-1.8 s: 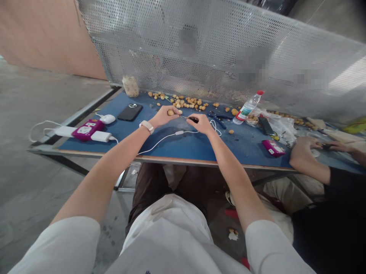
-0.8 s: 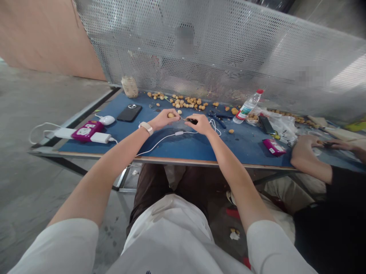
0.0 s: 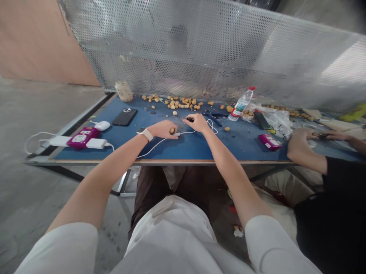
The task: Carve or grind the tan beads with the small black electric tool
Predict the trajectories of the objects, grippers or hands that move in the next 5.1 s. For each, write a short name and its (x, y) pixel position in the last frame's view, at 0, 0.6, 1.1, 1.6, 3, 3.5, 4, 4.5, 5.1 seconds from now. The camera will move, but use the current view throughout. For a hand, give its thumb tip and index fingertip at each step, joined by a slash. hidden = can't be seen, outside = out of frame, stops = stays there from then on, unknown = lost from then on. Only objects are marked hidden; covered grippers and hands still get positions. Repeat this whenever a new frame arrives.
tan bead: (172, 130) (173, 128) (172, 122) stops
left hand: (177, 137)/(171, 135) (178, 135)/(175, 131) (175, 128)/(174, 123) (175, 128)/(177, 125) stops
right hand: (182, 120)/(184, 122) (182, 121)/(184, 122) (178, 124)/(179, 126) (177, 125)/(178, 128) (176, 125)/(178, 127) (176, 126)/(178, 127) stops

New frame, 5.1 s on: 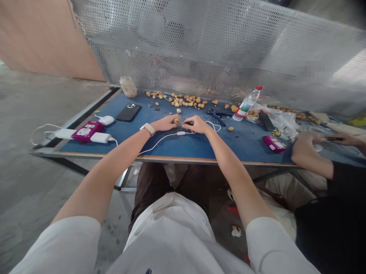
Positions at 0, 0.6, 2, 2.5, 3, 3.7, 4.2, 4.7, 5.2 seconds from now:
left hand: (176, 127)/(179, 124) (176, 127)/(179, 124) (176, 129)/(178, 124) (177, 127)/(180, 123) (179, 120)/(177, 122) (180, 115)/(178, 117) stops

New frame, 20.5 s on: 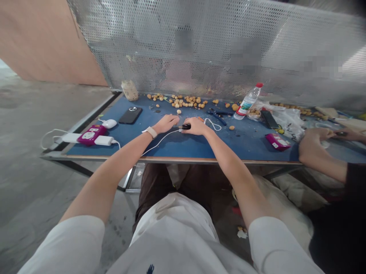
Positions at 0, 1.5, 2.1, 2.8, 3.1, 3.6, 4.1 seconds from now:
left hand: (178, 119)/(174, 125) (180, 127)/(177, 129) (179, 127)/(178, 128) (179, 128)/(179, 129) (179, 128)/(178, 129) (179, 125)/(179, 122) (175, 119)/(174, 123)
right hand: (180, 132)/(184, 130) (189, 122)/(184, 121) (194, 114)/(191, 113) (194, 120)/(193, 118) (191, 120)/(191, 118) (179, 123)/(181, 117) (180, 128)/(182, 126)

